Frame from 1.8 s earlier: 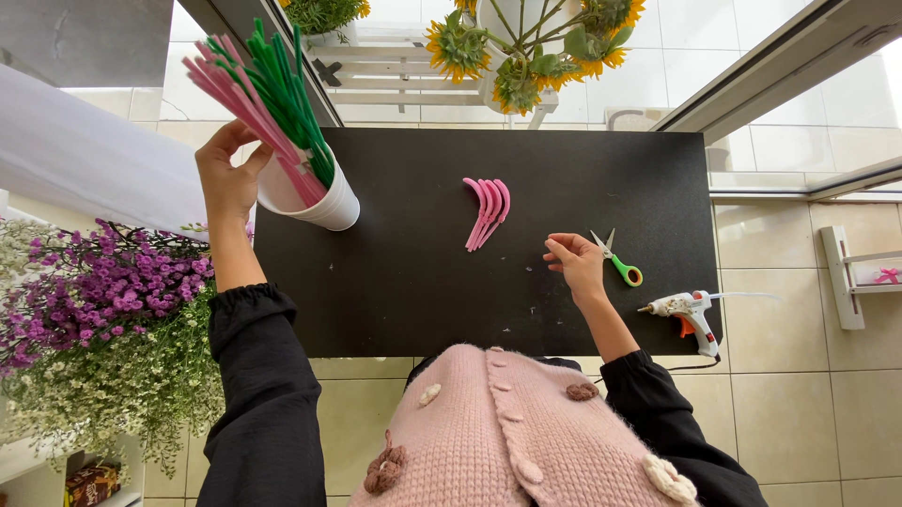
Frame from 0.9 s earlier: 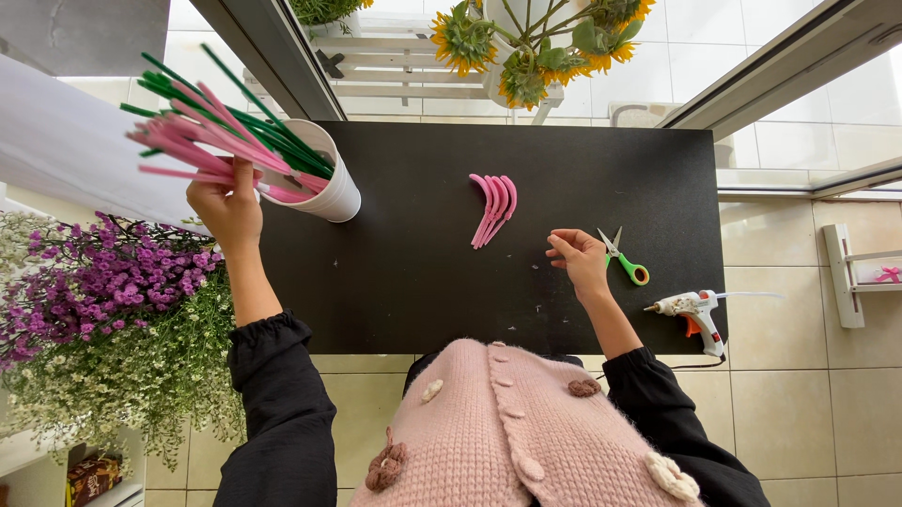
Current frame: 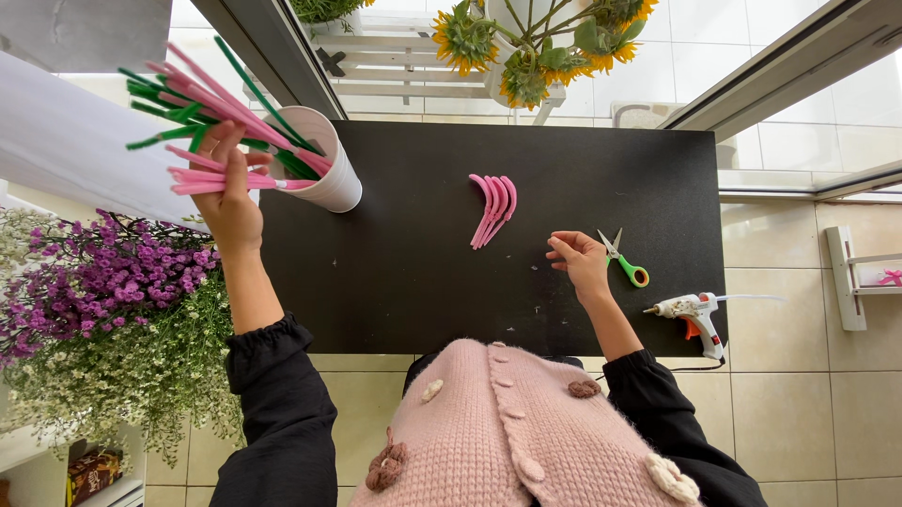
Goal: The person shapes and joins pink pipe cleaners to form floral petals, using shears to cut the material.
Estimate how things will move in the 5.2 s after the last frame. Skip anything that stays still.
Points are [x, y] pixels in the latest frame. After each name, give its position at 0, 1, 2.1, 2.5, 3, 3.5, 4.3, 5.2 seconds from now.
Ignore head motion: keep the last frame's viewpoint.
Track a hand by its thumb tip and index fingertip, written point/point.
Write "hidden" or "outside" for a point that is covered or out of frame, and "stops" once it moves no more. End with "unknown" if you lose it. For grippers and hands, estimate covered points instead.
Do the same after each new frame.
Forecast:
bundle of pink pipe cleaners: [240, 180] [190, 180] [524, 254] [510, 260] [418, 244] [460, 241] [501, 253] [457, 251]
pink pipe cleaner: hidden hidden [585, 226] [553, 251] [676, 213] [519, 283] stops
pink pipe cleaner: hidden hidden hidden hidden hidden hidden [533, 238] [535, 268]
left hand: [233, 147]/[233, 128] [118, 163]/[86, 200] [533, 251]/[540, 260] [526, 251]/[528, 262] [429, 228]/[434, 232] [473, 230]/[481, 223] [523, 247]/[520, 242] [466, 233]/[472, 227]
right hand: [552, 239]/[554, 235] [556, 232]/[555, 228] [552, 235]/[555, 231] [545, 244]/[547, 241] [741, 204]/[737, 200] [551, 236]/[567, 237] [530, 236]/[537, 225] [580, 233]/[585, 236]

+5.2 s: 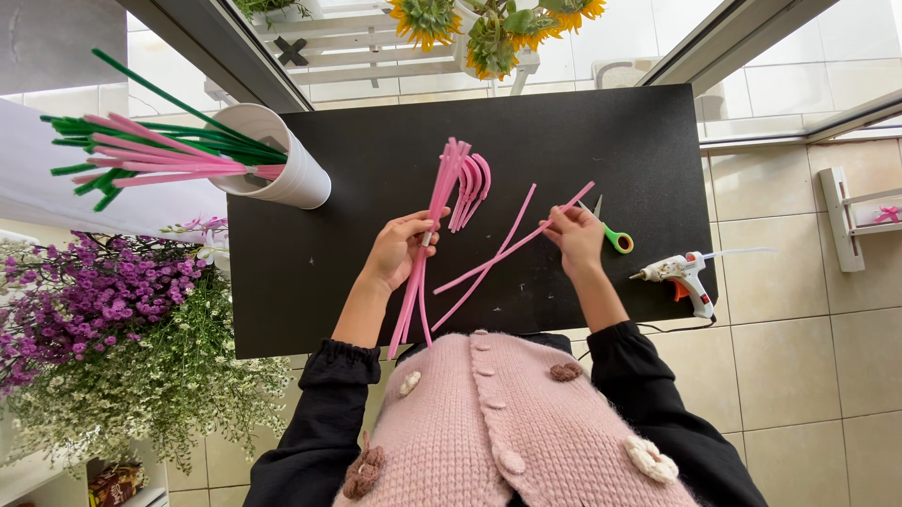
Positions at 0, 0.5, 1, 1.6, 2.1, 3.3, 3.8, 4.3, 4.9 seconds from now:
bundle of pink pipe cleaners: [427, 238] [457, 244] [468, 241] [447, 252] [84, 153] [51, 177] [108, 135] [184, 174] [184, 174]
pink pipe cleaner: [514, 245] [502, 253] [502, 253] [502, 253] [502, 253] [502, 253] [502, 253] [502, 253] [514, 224]
pink pipe cleaner: hidden [489, 215] [495, 217] [558, 195] [565, 239] [525, 245] stops
left hand: [434, 219]/[440, 212] [471, 234]/[473, 222] [486, 235]/[484, 231] [468, 254]/[466, 248] [73, 126]/[60, 129] [81, 152]/[70, 148] [140, 109]/[118, 119] [224, 123]/[65, 127] [470, 248]/[466, 222]
right hand: [555, 205]/[561, 208] [513, 202]/[506, 209] [486, 222]/[486, 213] [620, 157]/[644, 167] [571, 214]/[587, 195] [538, 223]/[545, 209] [544, 225]/[551, 210] [536, 236]/[529, 230] [532, 213]/[534, 217]

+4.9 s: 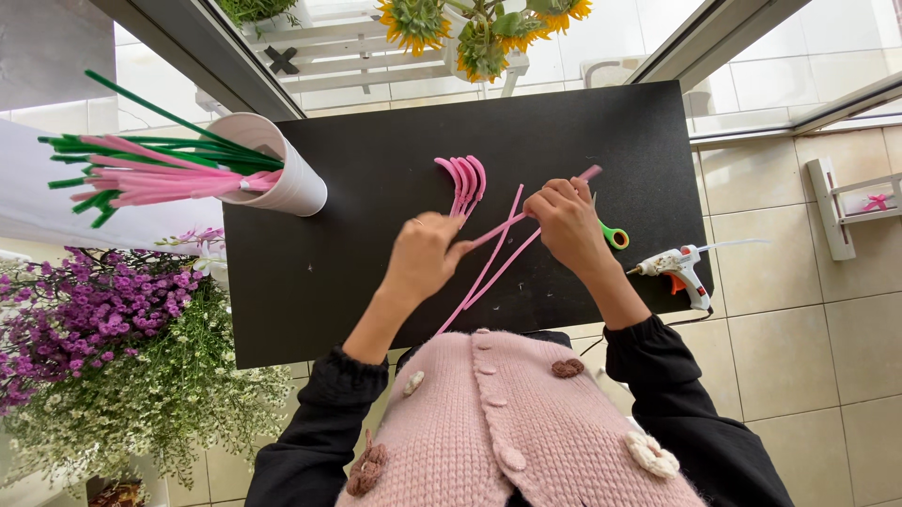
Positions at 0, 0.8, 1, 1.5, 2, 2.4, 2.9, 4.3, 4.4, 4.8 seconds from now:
pink pipe cleaner: [510, 223] [546, 189] [520, 175] [510, 185] [504, 189] [524, 199] [542, 201] [534, 204] [533, 208] [538, 215]
left hand: [468, 247]/[463, 222] [471, 258]/[479, 249] [478, 242]/[478, 238] [510, 242]/[513, 239] [517, 251]/[516, 241] [511, 262]/[512, 250] [499, 250]/[501, 246] [488, 261]/[493, 254] [487, 265]/[493, 258] [493, 269]/[497, 271]
right hand: [528, 211]/[530, 215] [569, 177]/[566, 178] [555, 190]/[550, 191] [536, 178]/[528, 175] [525, 179]/[518, 177] [486, 244]/[485, 234] [497, 230]/[500, 223] [555, 185]/[564, 186] [579, 172]/[573, 182] [584, 174]/[574, 175]

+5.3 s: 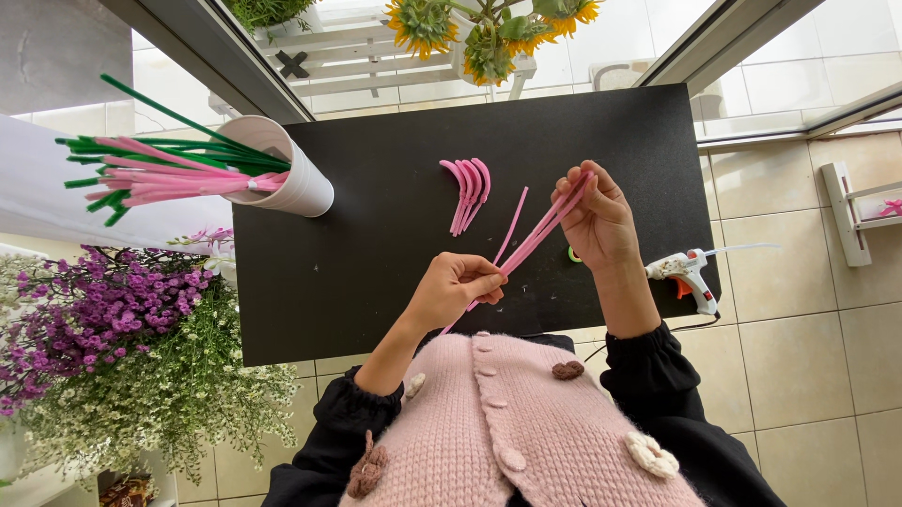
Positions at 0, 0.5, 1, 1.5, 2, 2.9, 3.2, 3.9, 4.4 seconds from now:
pink pipe cleaner: [502, 249] [502, 249] [502, 249] [502, 249] [502, 249] [502, 249] [538, 227] [529, 271] [495, 252]
pink pipe cleaner: [543, 227] [543, 230] [538, 202] [536, 211] [521, 237] [496, 211] stops
left hand: [501, 280]/[507, 283] [505, 283]/[509, 287] [497, 268]/[503, 270] [495, 265]/[502, 269] [487, 279]/[491, 289] [468, 251]/[459, 261] [510, 260]/[519, 258] [471, 205]/[459, 192] [501, 223]/[496, 218]
right hand: [591, 180]/[584, 165] [593, 179]/[595, 166] [611, 154]/[590, 148] [551, 181]/[555, 178] [538, 203]/[547, 193] [519, 223]/[520, 225] [553, 190]/[549, 198] [526, 240]/[525, 243] [506, 243]/[503, 249]

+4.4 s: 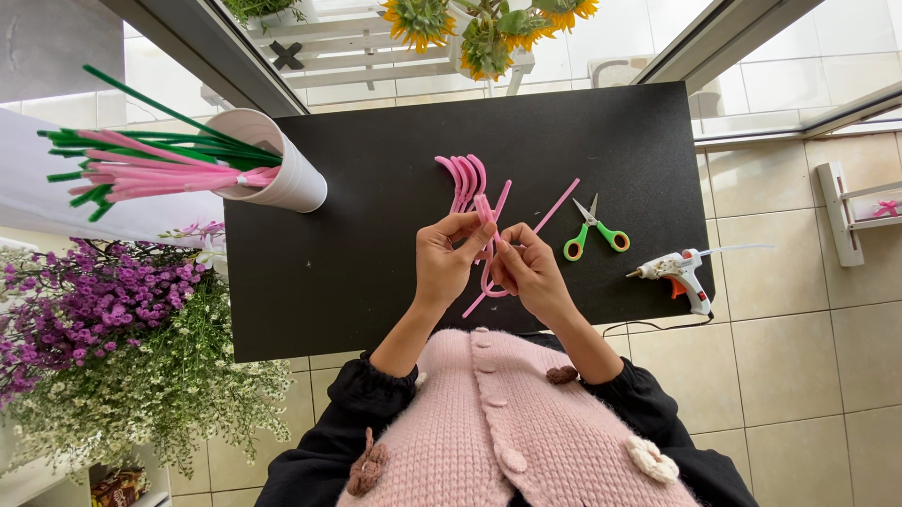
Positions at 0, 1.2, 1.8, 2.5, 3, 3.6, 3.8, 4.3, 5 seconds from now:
pink pipe cleaner: [488, 268] [461, 252] [439, 233] [461, 252] [454, 244] [436, 234] [428, 233] [419, 229] [416, 214]
left hand: [497, 222]/[492, 217] [503, 246]/[506, 238] [499, 240]/[506, 235] [494, 241]/[504, 238] [448, 210]/[457, 203] [418, 197]/[428, 193] [414, 195]/[422, 191] [415, 187]/[424, 182] [412, 187]/[420, 183]
right hand: [502, 242]/[499, 247] [492, 232]/[490, 235] [498, 228]/[495, 228] [495, 223]/[486, 220] [485, 241]/[473, 251] [515, 233]/[499, 250] [510, 237]/[500, 264] [498, 245]/[495, 256] [493, 247]/[492, 251]

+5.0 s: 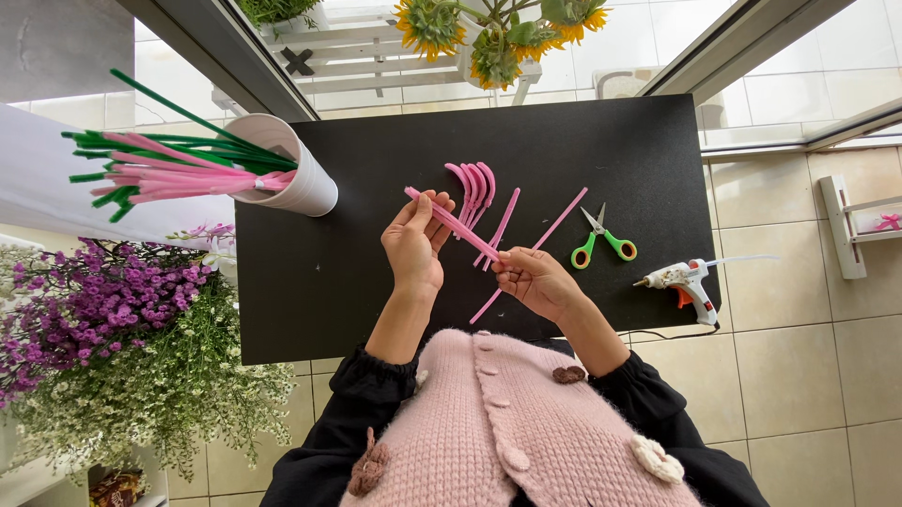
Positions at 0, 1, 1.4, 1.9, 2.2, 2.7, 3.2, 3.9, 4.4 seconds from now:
pink pipe cleaner: [455, 225] [473, 244] [486, 277] [464, 285] [464, 282] [468, 279] [471, 277] [469, 283] [499, 267]
short pink pipe cleaner piece: hidden hidden hidden hidden hidden hidden hidden [465, 286] [413, 301]
green-handled scissors: [599, 232] [599, 232] [599, 232] [600, 239] [573, 236] [516, 275] [519, 274] [603, 246] [603, 246]
left hand: [425, 194]/[432, 191] [375, 202]/[376, 195] [503, 283]/[510, 286] [480, 259]/[489, 253] [476, 254]/[476, 251] [493, 261]/[493, 264] [495, 262]/[496, 263] [487, 256]/[483, 253] [473, 254]/[468, 246]
right hand: [502, 255]/[501, 259] [525, 260]/[524, 258] [558, 249]/[558, 243] [580, 263]/[612, 238] [563, 260]/[567, 236] [526, 277]/[498, 286] [517, 280]/[501, 284] [542, 251]/[553, 236] [520, 242]/[519, 238]

